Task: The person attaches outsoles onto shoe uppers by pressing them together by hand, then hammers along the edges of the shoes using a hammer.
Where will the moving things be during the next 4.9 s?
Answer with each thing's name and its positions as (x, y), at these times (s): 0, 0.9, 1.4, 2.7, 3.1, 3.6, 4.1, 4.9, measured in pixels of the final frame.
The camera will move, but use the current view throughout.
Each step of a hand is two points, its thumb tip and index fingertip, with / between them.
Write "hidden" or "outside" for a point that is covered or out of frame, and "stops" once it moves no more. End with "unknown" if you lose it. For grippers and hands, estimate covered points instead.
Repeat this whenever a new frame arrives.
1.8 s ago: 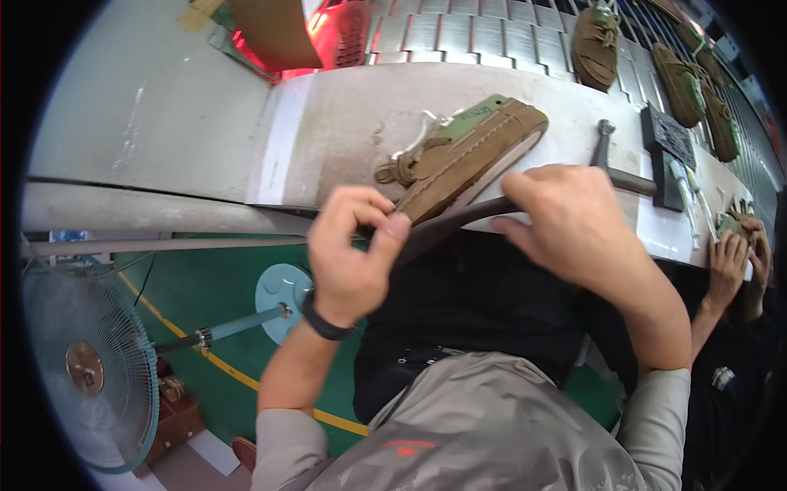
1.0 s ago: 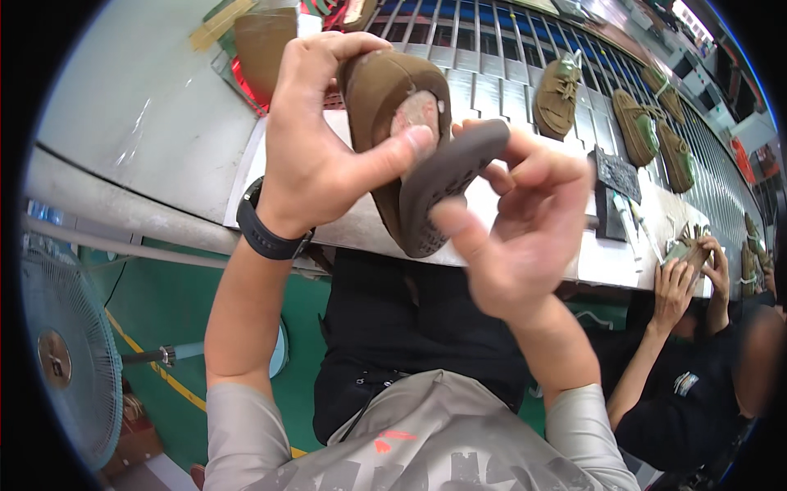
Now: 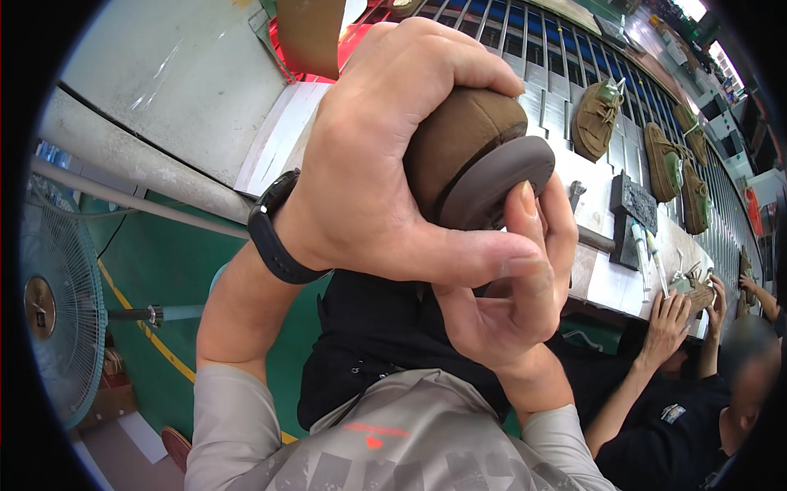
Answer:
brown suede shoe upper on green last: (461, 141) (415, 179) (408, 130) (374, 149) (374, 154) (413, 195) (406, 196) (400, 191)
dark rubber outsole: (494, 184) (454, 211) (454, 122) (407, 124) (407, 128) (439, 180) (439, 186) (430, 178)
left hand: (492, 277)/(506, 74) (456, 237)/(450, 123) outside/(449, 24) (393, 23)/(383, 39) (381, 26)/(376, 46) (398, 66)/(396, 98) (394, 64)/(392, 97) (388, 64)/(385, 97)
right hand: (445, 241)/(486, 180) (419, 256)/(424, 215) (435, 136)/(450, 50) (396, 164)/(385, 105) (396, 159)/(381, 106) (444, 244)/(480, 165) (437, 244)/(462, 161) (415, 222)/(441, 156)

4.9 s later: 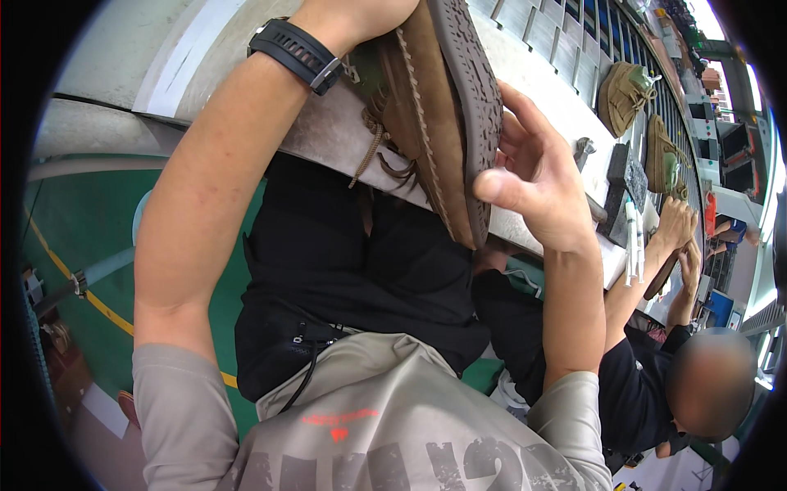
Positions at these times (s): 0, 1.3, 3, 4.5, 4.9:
brown suede shoe upper on green last: (424, 117) (415, 106) (307, 150) (439, 104) (432, 105)
dark rubber outsole: (475, 110) (464, 90) (305, 235) (449, 149) (446, 145)
left hand: outside outside (249, 267)/(236, 177) (425, 175)/(455, 51) (427, 167)/(449, 47)
right hand: (470, 180)/(483, 82) (445, 95)/(458, 74) (350, 234)/(369, 154) (528, 18)/(508, 23) (507, 34)/(518, 24)

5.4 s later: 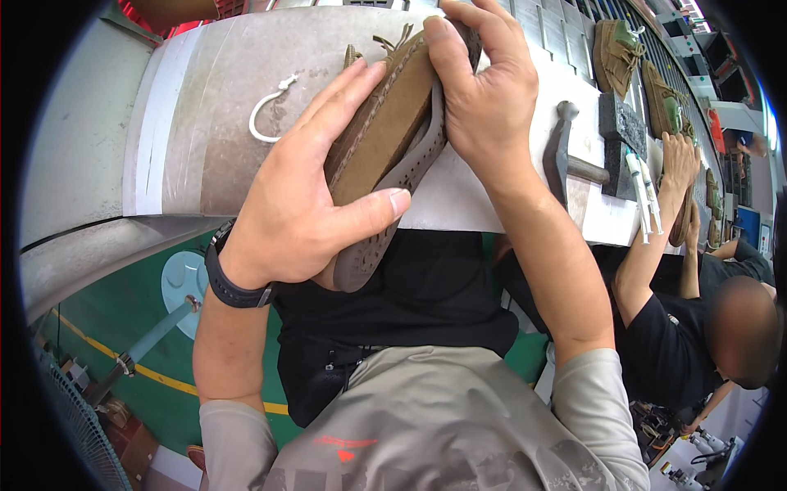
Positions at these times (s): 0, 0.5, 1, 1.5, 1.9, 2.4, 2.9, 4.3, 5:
brown suede shoe upper on green last: (384, 135) (388, 133) (385, 135) (381, 138) (386, 142) (379, 144) (386, 148) (421, 130) (429, 128)
dark rubber outsole: (408, 172) (409, 170) (407, 172) (402, 176) (405, 177) (379, 231) (378, 234) (450, 149) (458, 135)
cobbler's hammer: (567, 162) (567, 162) (567, 162) (567, 162) (567, 162) (567, 162) (567, 162) (551, 227) (549, 126)
left hand: (392, 192)/(374, 66) (393, 192)/(374, 65) (395, 197)/(377, 67) (397, 198)/(376, 68) (397, 197)/(379, 67) (398, 178)/(378, 67) (417, 173)/(393, 48) (414, 132)/(368, 72) (475, 124)/(419, 23)
right hand: (431, 29)/(457, 4) (423, 56)/outside (436, 49)/(455, 15) (428, 41)/(438, 11) (438, 44)/(445, 22) (430, 39)/(433, 20) (370, 103)/(410, 55) (492, 240)/(496, 198) (536, 99)/(520, 79)

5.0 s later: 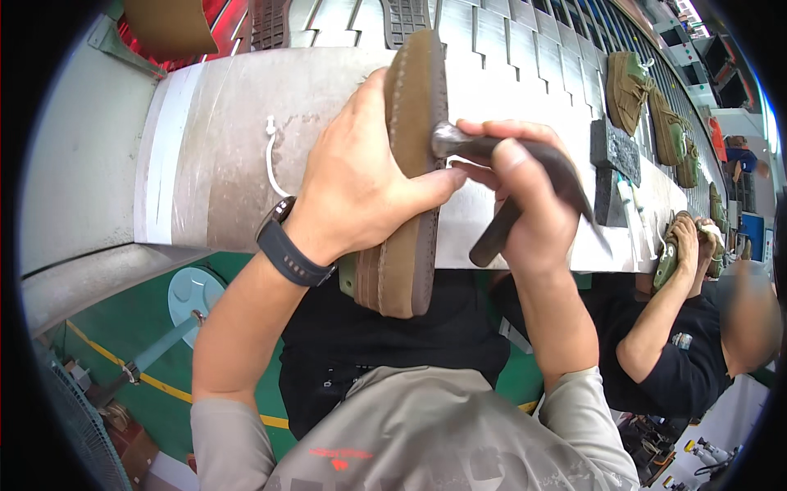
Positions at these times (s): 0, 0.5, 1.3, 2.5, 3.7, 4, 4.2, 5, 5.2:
brown suede shoe upper on green last: (406, 172) (402, 176) (548, 265) (421, 251) (444, 220) (441, 223) (441, 222) (430, 216) (431, 218)
dark rubber outsole: (434, 178) (438, 182) (619, 290) (460, 267) (491, 233) (483, 231) (481, 229) (470, 222) (472, 223)
cobbler's hammer: (523, 166) (527, 48) (679, 456) (525, 406) (586, 309) (571, 339) (615, 317) (615, 145) (546, 120)
left hand: (450, 167)/(395, 64) (440, 153)/(407, 67) (533, 288)/(689, 161) (473, 308)/(433, 279) (461, 264)/(474, 256) (457, 261)/(466, 261) (454, 262)/(463, 264) (446, 282)/(450, 283) (446, 282)/(453, 283)
right hand: (506, 142)/(491, 120) (452, 43)/(449, 39) outside/(735, 422) (510, 405)/(509, 381) (597, 302)/(570, 273) (569, 334)/(548, 303) (667, 325)/(644, 290) (593, 97)/(555, 99) (487, 83)/(473, 96)

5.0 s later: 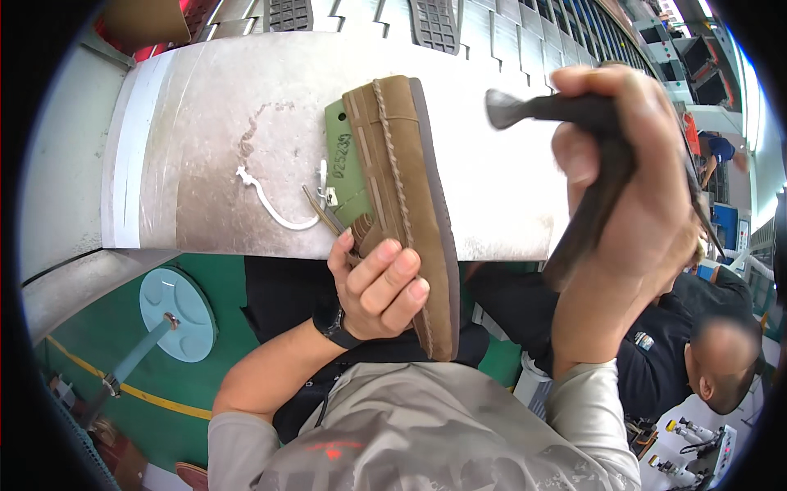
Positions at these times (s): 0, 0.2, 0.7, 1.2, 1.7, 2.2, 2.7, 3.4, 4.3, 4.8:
brown suede shoe upper on green last: (400, 209) (401, 210) (401, 211) (309, 213) (404, 248) (556, 34) stops
dark rubber outsole: (443, 215) (445, 216) (446, 216) (341, 247) (391, 317) hidden hidden hidden hidden hidden
cobbler's hammer: (603, 141) (530, 111) (518, 50) (507, 138) (535, 146) stops
dark rubber outsole: (434, 22) (434, 22) (434, 22) (434, 22) (434, 22) (434, 22) outside (549, 36) (644, 34) (563, 246)
brown suede shoe upper on green last: outside outside outside outside outside outside outside outside (255, 59) (252, 131)
left hand: (417, 277)/(423, 278) (418, 277)/(426, 279) (432, 284)/(429, 281) (344, 346)/(248, 244) (169, 276)/(209, 131) (368, 192)/(368, 165) (368, 196)/(369, 168) outside (193, 175)/(146, 65) (269, 91)/(250, 38)
right hand: (586, 92)/(541, 90) (469, 70)/(452, 84) outside/(466, 15) (523, 128)/(512, 95) (568, 219)/(475, 197) (542, 36)/(565, 37) (443, 14)/(477, 9) (515, 64)/(510, 47) (522, 43)/(509, 38) (483, 144)/(484, 144)

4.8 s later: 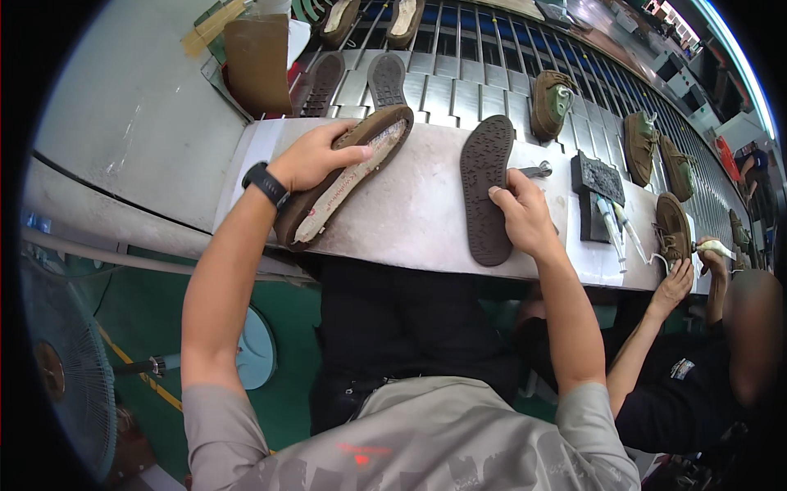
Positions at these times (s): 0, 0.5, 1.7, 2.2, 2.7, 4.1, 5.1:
dark rubber outsole: (487, 190) (540, 199) (413, 202) (410, 193) (405, 207) (453, 142) (329, 232)
brown suede shoe upper on green last: (347, 178) (357, 143) (394, 132) (398, 127) (364, 145) (412, 176) (327, 175)
left hand: (360, 149)/(347, 119) (331, 104)/(351, 69) (403, 233)/(425, 91) (405, 236)/(424, 97) (367, 124)/(422, 101) (420, 67)/(443, 38) (263, 206)/(282, 149)
right hand: (493, 185)/(498, 187) (543, 221)/(545, 202) (407, 250)/(394, 227) (403, 245)/(391, 227) (405, 237)/(390, 222) (470, 140)/(446, 122) (358, 240)/(366, 229)

